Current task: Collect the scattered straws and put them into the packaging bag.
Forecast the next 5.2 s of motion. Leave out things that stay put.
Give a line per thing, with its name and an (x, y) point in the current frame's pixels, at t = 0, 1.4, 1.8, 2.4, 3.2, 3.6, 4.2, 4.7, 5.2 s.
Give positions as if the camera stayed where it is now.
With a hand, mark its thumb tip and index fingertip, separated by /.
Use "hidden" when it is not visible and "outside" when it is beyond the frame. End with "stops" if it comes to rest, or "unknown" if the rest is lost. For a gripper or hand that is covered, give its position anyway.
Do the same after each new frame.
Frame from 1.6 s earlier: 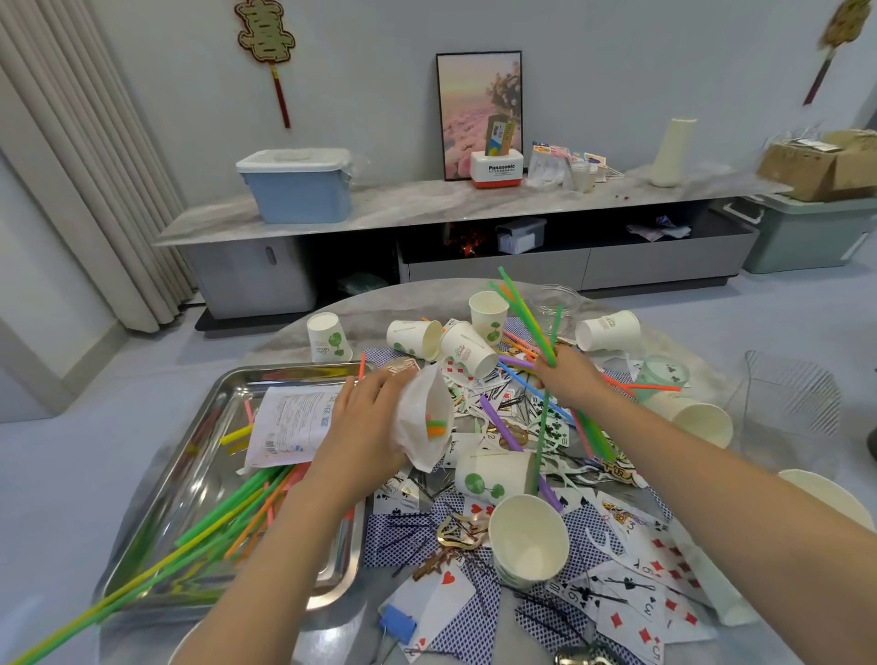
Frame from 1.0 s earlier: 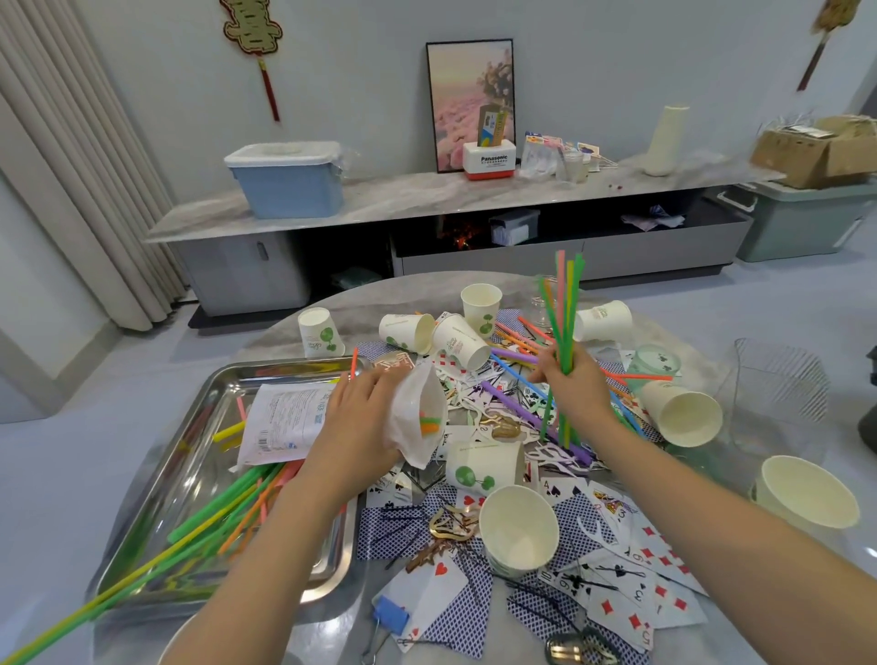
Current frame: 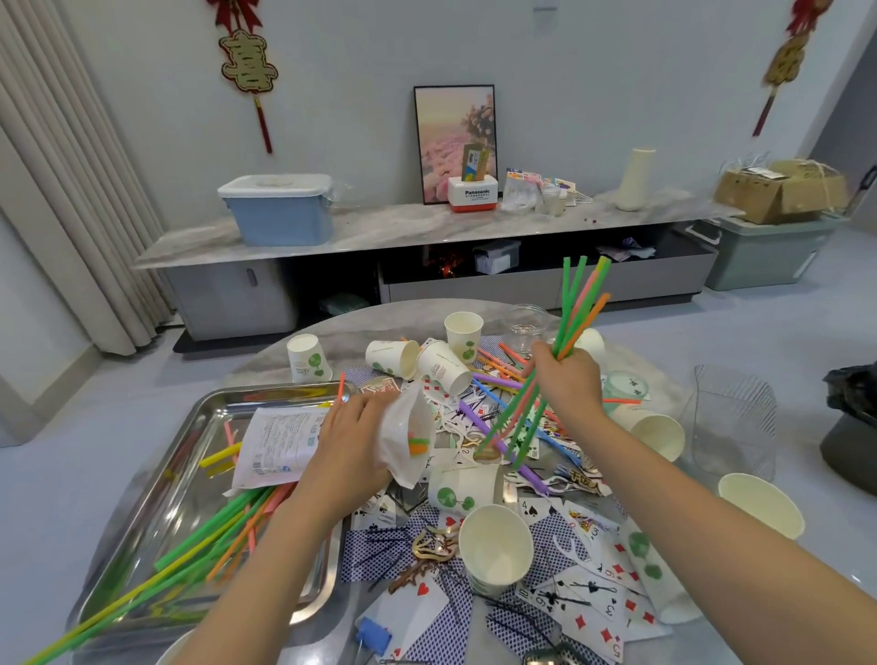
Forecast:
white plastic packaging bag: (326, 443) (333, 440) (335, 446) (351, 443) (350, 447) (350, 449) (357, 444) (378, 435) (381, 417)
bunch of mostly green straws: (552, 363) (528, 390) (528, 378) (524, 381) (447, 410) (451, 415) (456, 426) hidden hidden
left hand: (401, 457)/(395, 384) (414, 456)/(398, 377) (419, 464)/(406, 385) (432, 462)/(418, 381) (430, 451)/(410, 372) (433, 452)/(414, 372) (440, 455)/(424, 376) (458, 432)/(447, 355) (463, 415)/(447, 345)
right hand: (536, 343)/(523, 371) (525, 375)/(511, 380) (505, 356)/(500, 372) (481, 358)/(472, 373) (504, 346)/(491, 340) (478, 356)/(462, 348) (474, 371)/(457, 355) (532, 412)/(539, 377) (493, 403)/(526, 359)

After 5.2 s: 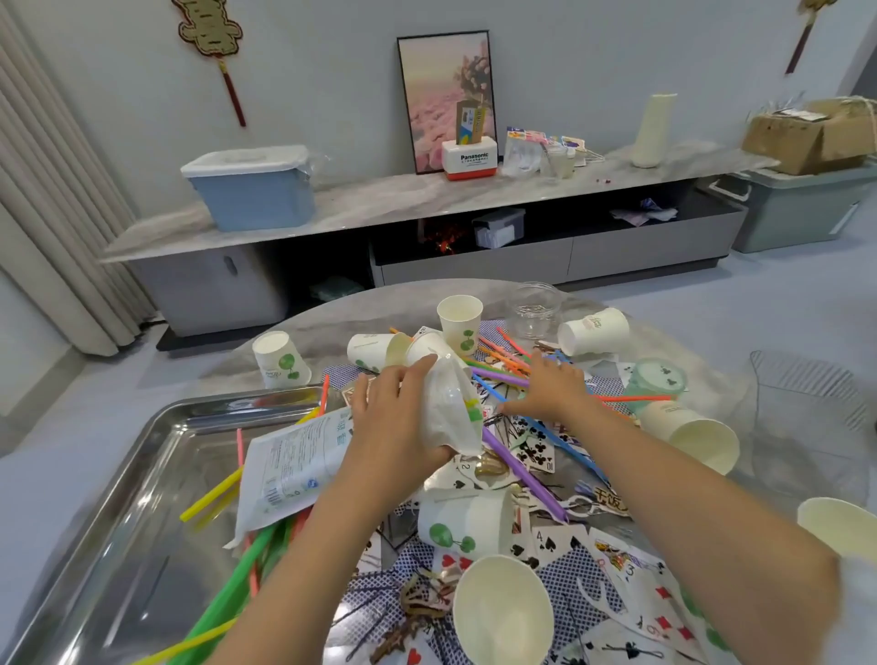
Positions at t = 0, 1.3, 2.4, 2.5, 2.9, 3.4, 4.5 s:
white plastic packaging bag: (351, 441) (324, 460) (326, 482) (327, 485) (334, 487) (344, 493) (346, 495)
bunch of multicolored straws: (534, 380) (498, 432) hidden hidden hidden hidden hidden
left hand: (456, 432)/(432, 345) (431, 449)/(405, 354) (440, 472)/(413, 368) (442, 470)/(413, 368) (453, 473)/(424, 368) (464, 480)/(434, 372) (471, 484)/(438, 374)
right hand: (496, 405)/(534, 349) (496, 365)/(512, 384) (537, 379)/(554, 383) (543, 382)/(559, 376) (574, 351)/(565, 407) (568, 405)/(593, 425) (572, 389)/(587, 414)

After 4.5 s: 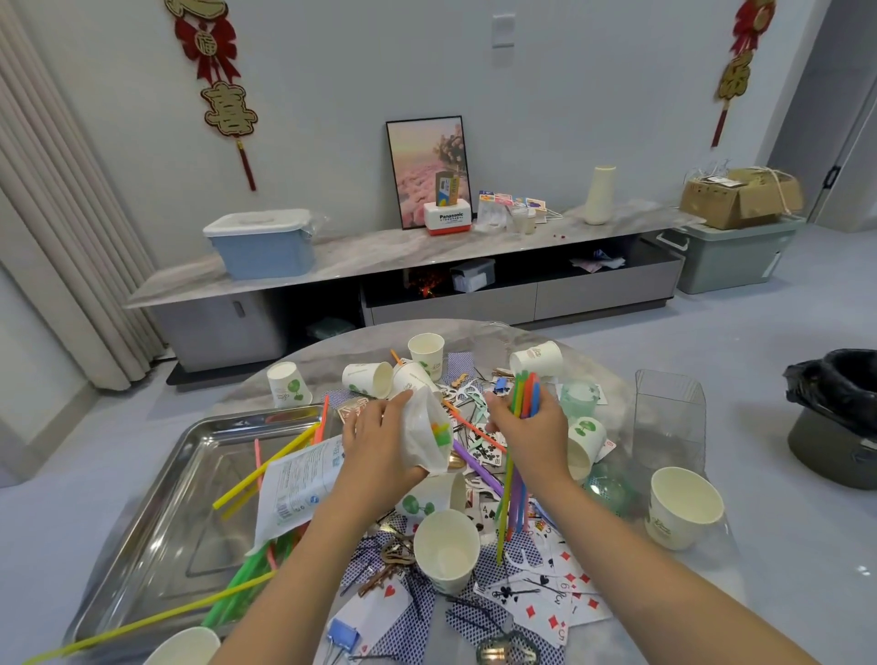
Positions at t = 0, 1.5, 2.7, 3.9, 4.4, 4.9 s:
bunch of multicolored straws: (519, 452) (544, 398) (460, 420) (452, 427) hidden hidden
bunch of purple, red and blue straws: hidden (533, 460) (533, 460) (533, 460) (533, 460) (491, 468)
left hand: (429, 457)/(407, 382) (446, 455)/(421, 397) (451, 454)/(425, 383) (442, 451)/(426, 383) (437, 453)/(425, 385) (427, 452)/(413, 385)
right hand: (491, 389)/(502, 405) (607, 341)/(588, 365) (456, 384)/(468, 381) (463, 399)/(463, 372) (494, 482)/(526, 458) (501, 493)/(512, 469)

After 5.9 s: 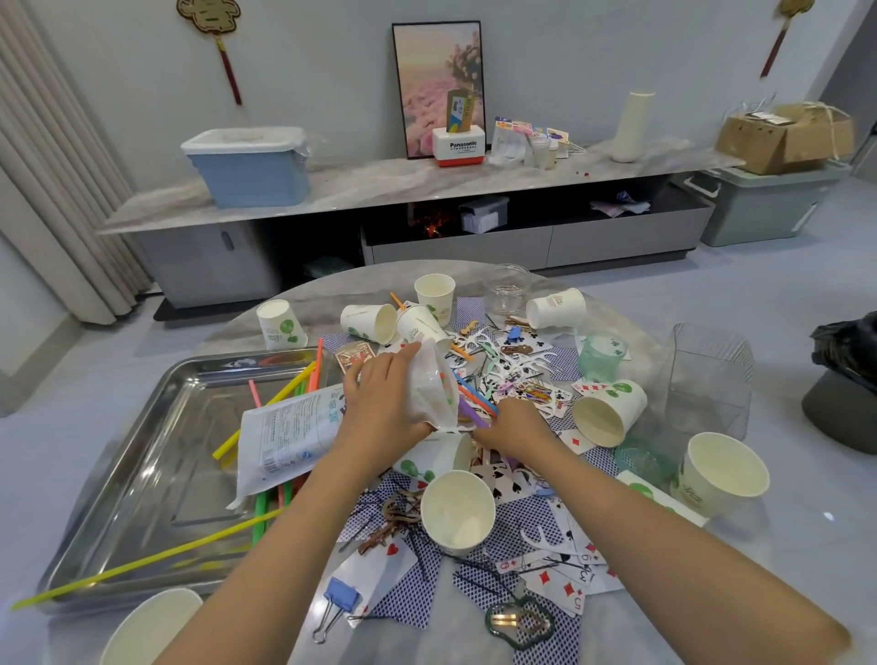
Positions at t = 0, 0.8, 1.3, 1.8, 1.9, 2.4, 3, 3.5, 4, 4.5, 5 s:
white plastic packaging bag: (343, 418) (353, 449) (367, 439) (362, 439) (361, 439) (352, 399) (336, 385) (334, 395) (336, 402) (326, 404) (318, 446)
bunch of purple, red and blue straws: (493, 417) (735, 612) (796, 553) (708, 534) (702, 527) (566, 415) (466, 328) (496, 367) (468, 351) (497, 349) (553, 514)
thin orange straw: (429, 326) (429, 326) (429, 326) (429, 326) (429, 326) (429, 326) (429, 326) (429, 326) (484, 398) (500, 366) (508, 392)
left hand: (426, 409)/(414, 334) (443, 445)/(430, 361) (460, 432)/(443, 350) (451, 432)/(439, 352) (453, 429)/(440, 350) (430, 384)/(415, 306) (408, 364)/(398, 304) (407, 377)/(402, 314) (410, 388)/(405, 323) (399, 386)/(389, 317) (411, 450)/(378, 352)
right hand: (475, 430)/(498, 433) (580, 467)/(587, 474) (555, 402)/(563, 453) (548, 419)/(546, 444) (543, 409)/(541, 431) (506, 381)/(522, 406) (457, 350)/(466, 356) (496, 421)/(505, 419) (469, 375)/(482, 376) (484, 336)/(480, 355) (486, 381)/(493, 419)

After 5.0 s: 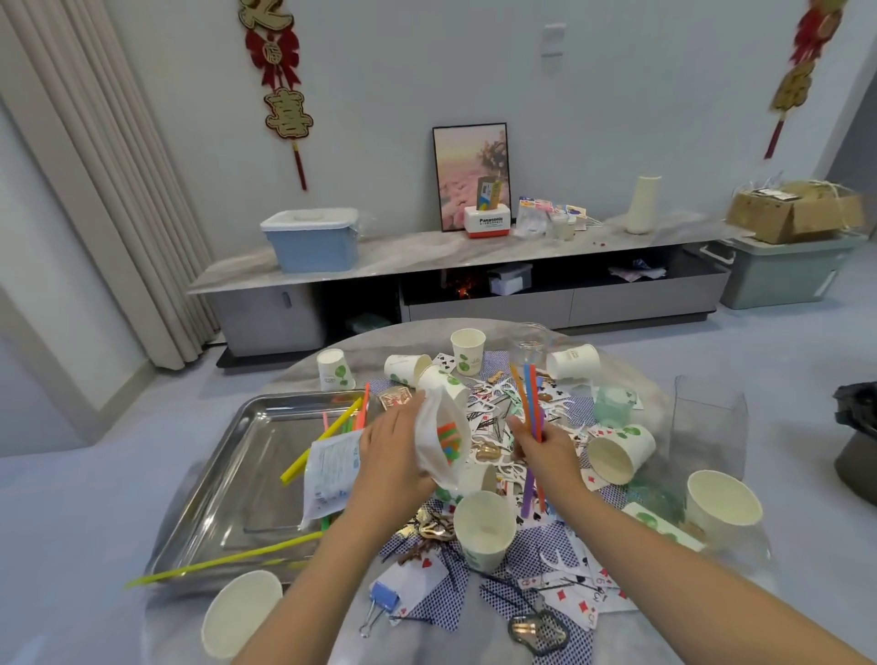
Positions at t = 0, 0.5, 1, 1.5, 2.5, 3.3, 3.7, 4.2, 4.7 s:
white plastic packaging bag: (375, 457) (368, 463) (370, 457) (369, 457) (375, 454) (379, 458) (386, 460) (444, 429) (530, 411)
bunch of purple, red and blue straws: (533, 439) (549, 440) (552, 387) (568, 368) (546, 380) (469, 406) (469, 422) hidden hidden
thin orange straw: (526, 425) (542, 429) (556, 381) (575, 364) (553, 378) (472, 399) hidden hidden hidden
left hand: (447, 465)/(424, 385) (442, 461)/(422, 387) (444, 452)/(425, 383) (447, 446)/(423, 381) (451, 444)/(425, 372) (456, 447)/(437, 380) (458, 448)/(443, 380) (489, 437)/(513, 363) (555, 452)/(558, 377)
right hand: (508, 414)/(513, 445) (537, 399)/(535, 439) (546, 372)/(536, 387) (575, 345)/(561, 356) (556, 359)/(538, 370) (521, 347)/(550, 326) (488, 368)/(503, 336) (521, 351)/(496, 383) (609, 396)/(591, 403)

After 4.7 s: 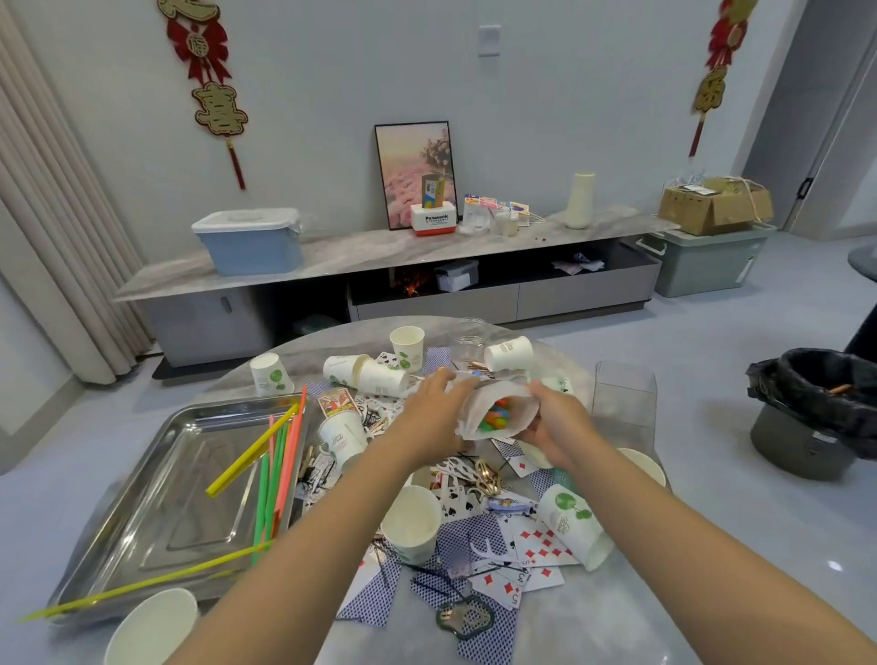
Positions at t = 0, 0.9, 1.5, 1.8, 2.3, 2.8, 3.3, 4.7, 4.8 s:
white plastic packaging bag: (462, 404) (479, 458) stops
thick yellow straw: (254, 448) (254, 448) (246, 440) (245, 453) (258, 471) (272, 473) (264, 461) (299, 449) (286, 438)
thin yellow straw: (153, 580) (153, 580) (153, 580) (153, 580) (153, 580) (138, 546) (191, 494) (261, 453) (254, 447)
bunch of green and pink straws: (277, 473) (277, 473) (277, 473) (277, 473) (277, 473) (277, 473) (277, 473) (232, 482) (225, 470)
left hand: (476, 443)/(479, 370) (416, 477)/(414, 445) (239, 471)/(247, 460) (228, 480)/(233, 476) (219, 561)/(218, 548) (220, 524)/(217, 529) (241, 445)/(241, 440) (252, 456)/(249, 460) (249, 435)/(251, 444)
right hand: (527, 386)/(512, 393) (425, 439)/(428, 427) (286, 463)/(291, 449) (289, 452)/(291, 449) (247, 459)/(248, 473) (259, 459)/(258, 477) (235, 449)/(240, 455) (282, 440)/(276, 452) (274, 429)/(268, 436)

